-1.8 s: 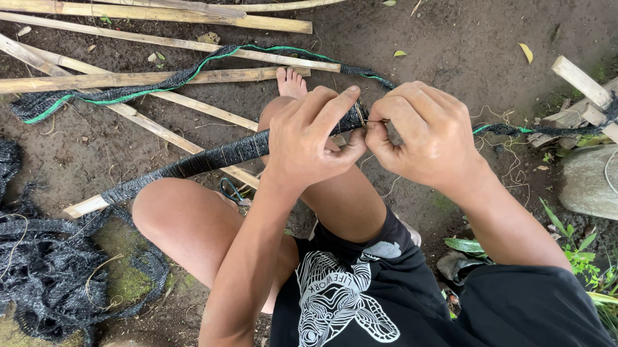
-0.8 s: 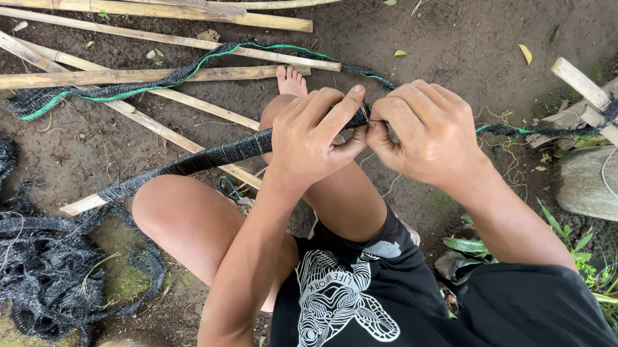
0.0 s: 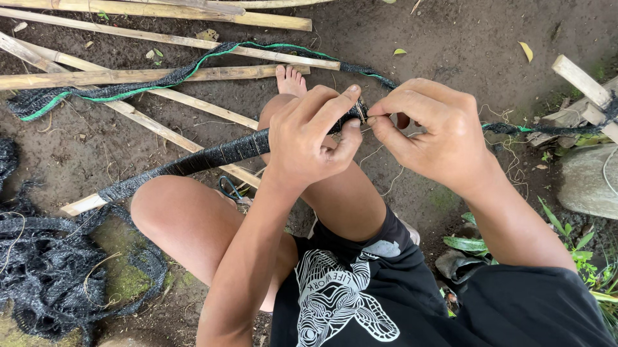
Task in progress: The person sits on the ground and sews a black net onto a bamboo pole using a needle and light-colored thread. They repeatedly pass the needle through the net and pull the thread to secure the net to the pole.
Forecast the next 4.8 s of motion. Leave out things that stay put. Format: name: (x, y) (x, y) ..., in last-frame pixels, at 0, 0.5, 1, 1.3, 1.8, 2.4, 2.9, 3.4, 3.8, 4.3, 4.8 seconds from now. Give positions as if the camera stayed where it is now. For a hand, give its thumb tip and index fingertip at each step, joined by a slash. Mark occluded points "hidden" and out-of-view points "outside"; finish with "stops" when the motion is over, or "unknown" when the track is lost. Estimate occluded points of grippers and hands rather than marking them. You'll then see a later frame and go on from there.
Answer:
light-colored thread: (363, 113) (360, 110) (360, 112) (360, 115) (360, 117) (360, 115) (359, 106) (354, 100) (351, 98) (349, 94) (347, 94)
left hand: (350, 120)/(355, 90) (353, 115)/(351, 112) (349, 123)/(352, 112) (349, 124)/(353, 111) (346, 121)/(351, 112) (351, 118)/(353, 110) (349, 114)/(345, 104) (340, 102)/(335, 99) (338, 96)/(335, 89) (336, 90)/(332, 84) (337, 91)/(339, 76)
right hand: (374, 116)/(378, 109) (370, 118)/(378, 113) (367, 119)/(375, 109) (365, 122)/(374, 111) (370, 116)/(372, 113) (374, 121)/(372, 118) (370, 92)/(379, 90) (345, 79)/(355, 75) (347, 85)/(346, 76) (348, 88)/(345, 87) (350, 94)/(345, 89)

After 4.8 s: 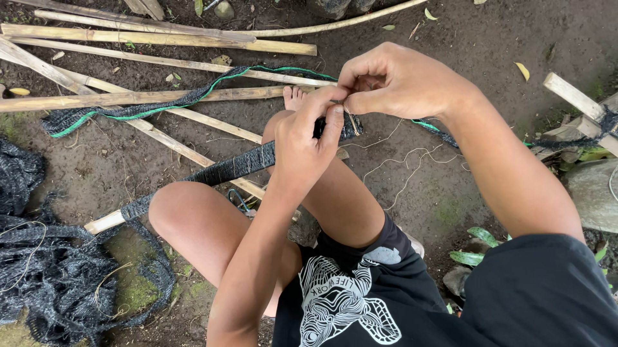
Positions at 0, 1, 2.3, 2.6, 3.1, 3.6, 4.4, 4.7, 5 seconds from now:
left hand: (337, 106)/(338, 92) (339, 105)/(330, 96) (344, 99)/(344, 96) (347, 98)/(348, 95) (345, 97)/(349, 94) (334, 89)/(342, 85) (342, 106)/(344, 96) (345, 105)/(346, 96) (340, 103)/(338, 93)
right hand: (349, 109)/(345, 105) (349, 97)/(353, 92) (356, 95)/(360, 87) (353, 97)/(354, 95) (370, 99)/(348, 97) (376, 95)/(350, 102) (347, 99)/(343, 96) (342, 102)/(343, 98) (350, 93)/(348, 94)

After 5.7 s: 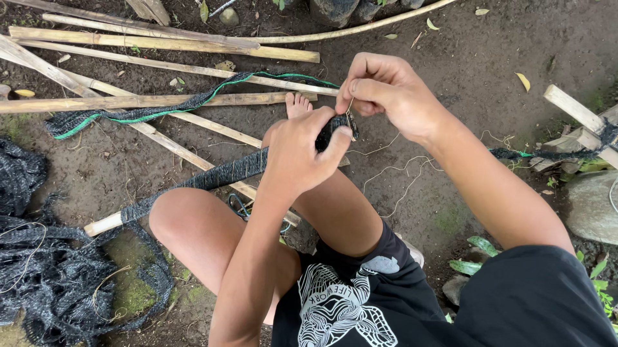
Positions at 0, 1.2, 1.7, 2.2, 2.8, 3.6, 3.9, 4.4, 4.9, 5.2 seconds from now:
bamboo slat wrapped in black net: (225, 174) (227, 187) (228, 187) (221, 198) (180, 206) (188, 151) (192, 150) (194, 152) (195, 149) (197, 147)
light-colored thread: (349, 111) (357, 142) (359, 141) (344, 168) (315, 156) (312, 75) (316, 79) (316, 82) (321, 78) (326, 95)
left hand: (347, 129)/(335, 118) (357, 160)/(336, 156) (359, 162)/(336, 157) (358, 210)/(330, 177) (294, 196)/(304, 169) (301, 57)/(292, 88) (305, 57)/(291, 96) (313, 65)/(299, 83) (300, 57)/(285, 96) (302, 55)/(292, 91)
right hand: (350, 85)/(353, 93) (358, 117)/(369, 121) (356, 110)/(366, 107) (337, 113)/(339, 119) (329, 179)/(310, 123) (336, 94)/(327, 102) (336, 105)/(329, 113) (322, 113)/(314, 121) (347, 98)/(354, 109) (341, 124)/(337, 136)

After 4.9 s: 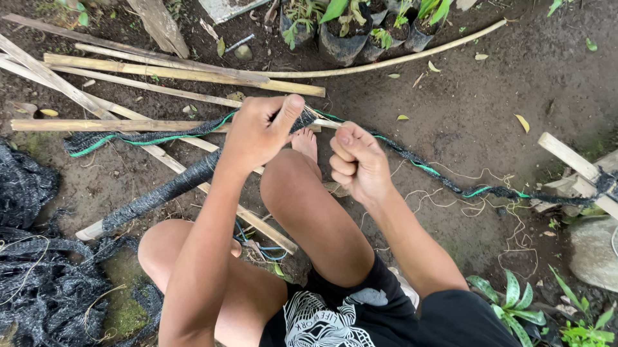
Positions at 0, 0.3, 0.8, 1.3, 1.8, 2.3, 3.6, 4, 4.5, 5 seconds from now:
bamboo slat wrapped in black net: (196, 175) (198, 174) (199, 177) (192, 176) (190, 185) (197, 183) (201, 182) (203, 186) (198, 212) (198, 218)
light-colored thread: (321, 116) (324, 131) (324, 122) (309, 116) (303, 130) (305, 132) (321, 133) (312, 141) (308, 185) (311, 191)
left hand: (301, 97)/(286, 130) (302, 96)/(293, 126) (306, 103)/(296, 133) (297, 99)/(290, 125) (301, 127)/(290, 134) (300, 130)/(284, 144) (308, 112)/(303, 121) (303, 120)/(289, 141) (302, 164)/(280, 207) (298, 172)/(273, 220)
right hand: (344, 135)/(351, 145) (338, 159)/(333, 170) (340, 142)/(344, 151) (352, 159)/(342, 160) (325, 133)/(316, 132) (322, 142)/(313, 141) (340, 155)/(340, 165) (327, 154)/(338, 179) (313, 173)/(325, 186) (312, 177)/(343, 162)

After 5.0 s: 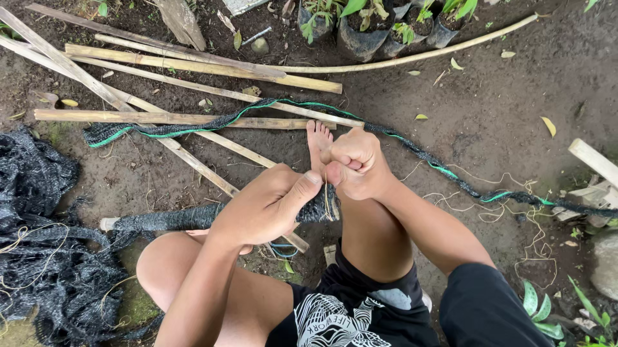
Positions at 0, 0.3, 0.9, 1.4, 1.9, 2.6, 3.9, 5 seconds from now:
bamboo slat wrapped in black net: (212, 217) (205, 224) (189, 232) (195, 207) (192, 222) (194, 199) (202, 206) (185, 175)
light-colored thread: (326, 193) (327, 206) (322, 227) (314, 188) (307, 202) (322, 175) (325, 170) (310, 117)
left hand: (315, 175)/(286, 221) (317, 188)/(290, 224) (318, 278)/(303, 241) (319, 215)/(299, 187) (318, 248)/(298, 226) (320, 201)/(308, 171) (334, 211)/(326, 186) (294, 147)/(285, 125)
right hand: (328, 179)/(361, 164) (323, 184)/(357, 160) (335, 195)/(363, 196) (328, 226)/(348, 235) (317, 160)/(357, 169) (330, 201)/(366, 220) (322, 93)/(346, 127) (352, 57)/(351, 95)

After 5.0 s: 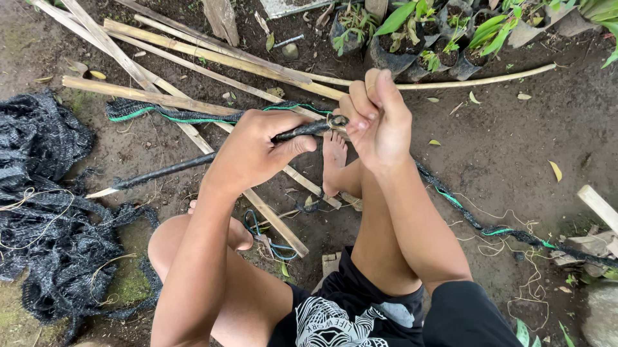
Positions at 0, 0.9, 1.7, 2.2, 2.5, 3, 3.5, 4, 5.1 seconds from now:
bamboo slat wrapped in black net: (210, 157) (219, 152) (226, 157) (227, 163) (223, 163) (222, 189) (197, 212) (200, 212) (201, 223)
light-colored thread: (338, 121) (357, 126) (363, 123) (376, 121) (372, 114) (376, 146) (353, 174) (359, 168) (349, 190)
left hand: (320, 147)/(314, 125) (337, 139)/(323, 105) (352, 149)/(344, 122) (351, 155)/(343, 133) (347, 156)/(338, 124) (351, 197)/(336, 169) (314, 213)/(298, 190) (324, 212)/(308, 191) (327, 232)/(314, 203)
right hand: (389, 71)/(381, 107) (450, 66)/(430, 107) (368, 106)/(368, 111) (405, 73)/(406, 91) (417, 76)/(414, 100) (405, 122)/(410, 119) (394, 170)/(396, 166) (399, 144)/(392, 150) (365, 181)/(365, 183)

